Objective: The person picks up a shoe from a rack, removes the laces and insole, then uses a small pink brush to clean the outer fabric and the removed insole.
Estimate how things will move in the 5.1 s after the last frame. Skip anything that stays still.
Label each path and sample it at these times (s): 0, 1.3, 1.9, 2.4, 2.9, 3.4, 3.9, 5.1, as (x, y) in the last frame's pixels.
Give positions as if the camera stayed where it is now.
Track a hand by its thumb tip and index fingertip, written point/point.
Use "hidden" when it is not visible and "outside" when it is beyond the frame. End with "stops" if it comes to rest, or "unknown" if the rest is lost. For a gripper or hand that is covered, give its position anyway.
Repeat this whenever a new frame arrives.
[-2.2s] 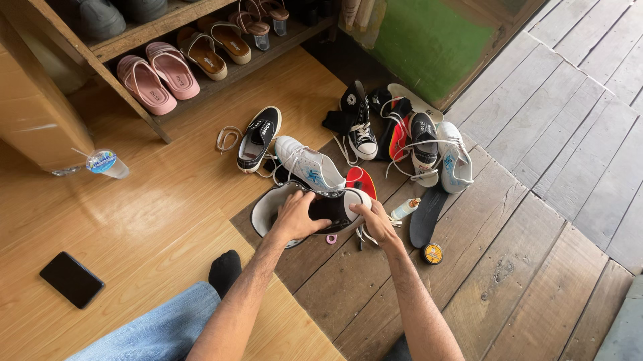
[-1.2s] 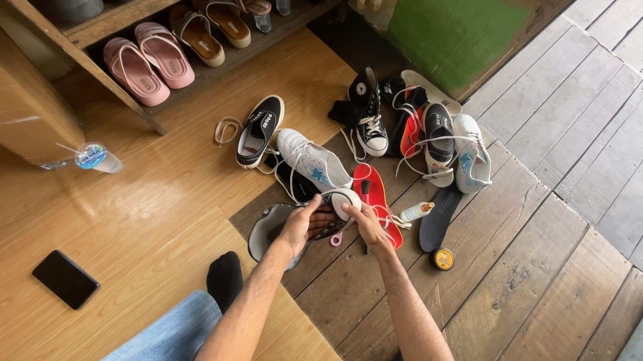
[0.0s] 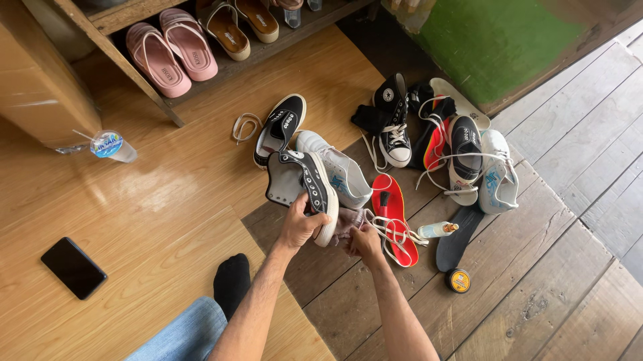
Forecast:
black high-top sneaker: (307, 189) (386, 225) (394, 231) (403, 236) (431, 253) (434, 243) (426, 242) (427, 236)
small pink brush: (357, 227) (439, 217) (401, 252) (479, 215) (469, 237) (454, 249) (498, 218) (446, 249)
left hand: (327, 219)/(325, 198) (365, 268)/(393, 230) (375, 249)/(385, 229) (380, 245)/(396, 233) (404, 255)/(423, 245) (411, 251)/(429, 239) (396, 252)/(414, 246) (401, 250)/(415, 247)
right hand: (352, 228)/(352, 232) (449, 225)/(450, 203) (413, 252)/(410, 234) (486, 221)/(488, 212) (475, 237)/(476, 228) (467, 253)/(465, 242) (506, 223)/(506, 223) (461, 251)/(460, 242)

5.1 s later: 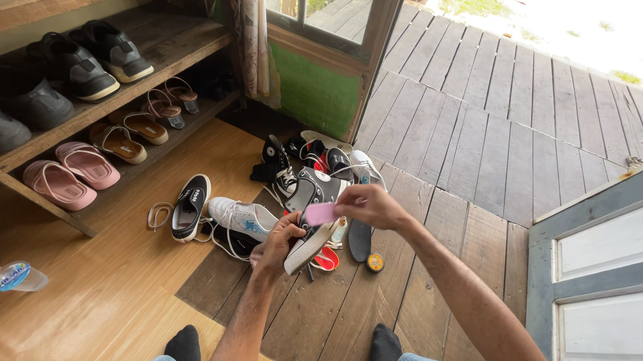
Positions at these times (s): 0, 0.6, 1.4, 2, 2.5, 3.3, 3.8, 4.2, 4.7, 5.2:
black high-top sneaker: (315, 213) (313, 218) (309, 219) (306, 216) (307, 218) (305, 212) (309, 212) (313, 224) (299, 230) (278, 222)
small pink brush: (325, 213) (329, 207) (320, 212) (307, 224) (349, 181) (361, 167) (361, 171) (353, 166) (319, 181) (304, 220)
left hand: (303, 230)/(311, 224) (297, 228)/(308, 216) (295, 233)/(307, 220) (294, 231)/(306, 220) (284, 235)/(300, 223) (277, 231)/(290, 223) (282, 244)/(290, 238) (298, 223)/(310, 226) (282, 210)/(313, 218) (260, 206)/(290, 205)
right hand: (341, 212)/(340, 208) (342, 208)/(343, 205) (331, 210)/(333, 206) (320, 222)/(321, 215) (359, 184)/(361, 183) (361, 172)/(365, 176) (347, 176)/(351, 189) (332, 189)/(340, 192) (329, 190)/(325, 174) (315, 223)/(304, 213)

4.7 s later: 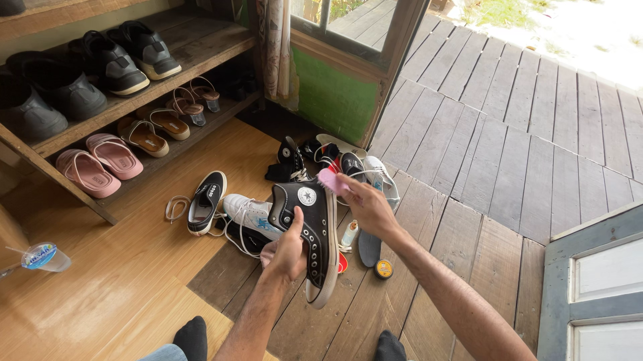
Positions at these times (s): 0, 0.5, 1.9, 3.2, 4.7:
black high-top sneaker: (311, 231) (292, 221) (308, 231) (298, 223) (266, 196)
small pink brush: (335, 183) (318, 221) (322, 246) (317, 194) (299, 214)
left hand: (297, 210)/(326, 220) (276, 205)/(305, 205) (284, 211)/(316, 219) (285, 210)/(312, 209) (253, 203)/(276, 188)
right hand: (344, 193)/(340, 177) (329, 225)/(318, 214) (335, 245)/(325, 236) (326, 203)/(329, 201) (302, 224)/(304, 227)

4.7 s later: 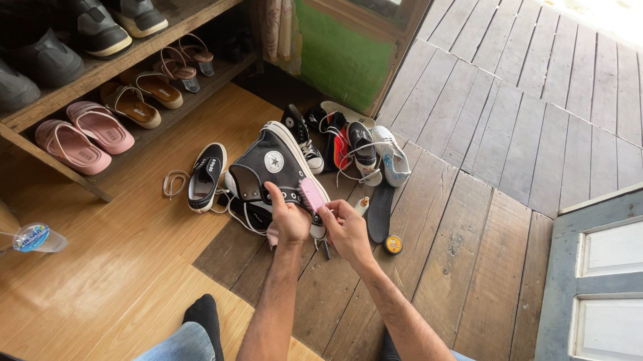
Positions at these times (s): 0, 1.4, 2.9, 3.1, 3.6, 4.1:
black high-top sneaker: (279, 178) (278, 177) (351, 223) (354, 222) (342, 219) (342, 214)
small pink brush: (316, 198) (344, 218) (362, 199) (375, 160) (358, 224) (362, 226)
left hand: (265, 186)/(290, 168) (258, 175)/(286, 160) (328, 196)/(353, 200) (327, 198)/(353, 205) (313, 192)/(340, 196) (312, 189)/(340, 192)
right hand: (321, 209)/(321, 212) (358, 224)/(357, 219) (377, 199)/(378, 193) (385, 166)/(389, 161) (371, 220)/(372, 212) (377, 221)/(377, 214)

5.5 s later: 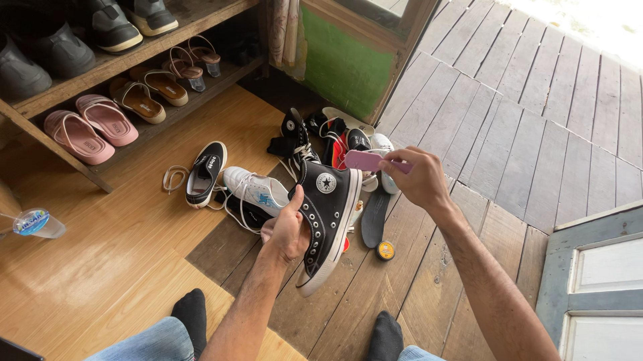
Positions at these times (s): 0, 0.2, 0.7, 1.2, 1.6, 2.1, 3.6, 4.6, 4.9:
black high-top sneaker: (328, 216) (330, 221) (336, 226) (333, 218) (334, 217) (331, 213) (315, 200) (327, 213) (328, 219)
small pink brush: (370, 161) (347, 191) (348, 188) (368, 169) (366, 169) (378, 161) (328, 207) (346, 192) (338, 199)
left hand: (299, 187)/(326, 192) (314, 198)/(332, 199) (319, 207)/(336, 207) (310, 205)/(328, 205) (312, 205)/(330, 205) (313, 207)/(332, 210) (277, 192)/(320, 191) (345, 241)/(340, 217) (341, 238)/(340, 217)
right hand: (383, 166)/(385, 162) (361, 192)/(360, 186) (362, 190)/(365, 187) (380, 173)/(384, 172) (379, 175)/(382, 174) (385, 170)/(390, 174) (343, 215)/(344, 222) (360, 196)/(362, 201) (353, 201)/(355, 204)

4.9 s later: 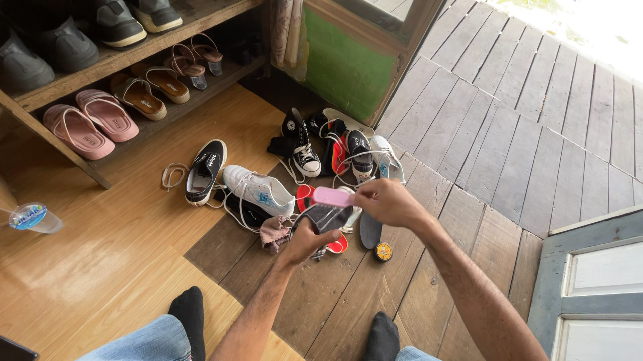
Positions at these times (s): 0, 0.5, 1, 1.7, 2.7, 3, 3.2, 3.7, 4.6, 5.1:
black high-top sneaker: (325, 218) (344, 239) (340, 225) (344, 228) (337, 219) (334, 210) (333, 200) (315, 220) (317, 230) (306, 223)
small pink brush: (337, 198) (366, 209) (355, 218) (357, 195) (355, 191) (366, 182) (370, 179) (338, 187) (346, 183) (344, 234)
left hand: (339, 236)/(337, 216) (346, 250)/(351, 236) (350, 258)/(352, 244) (348, 257)/(352, 243) (348, 261)/(342, 253) (346, 261)/(331, 249) (312, 218)/(318, 228) (309, 211)/(314, 203) (311, 230)/(316, 219) (292, 216)/(298, 216)
right hand: (352, 200)/(353, 203) (373, 207)/(388, 214) (363, 213)/(370, 215) (363, 195)/(375, 196) (353, 204)/(352, 218) (352, 205)/(353, 211) (346, 203)/(369, 208) (340, 196)/(346, 212) (345, 190)/(359, 205) (357, 243)/(369, 241)

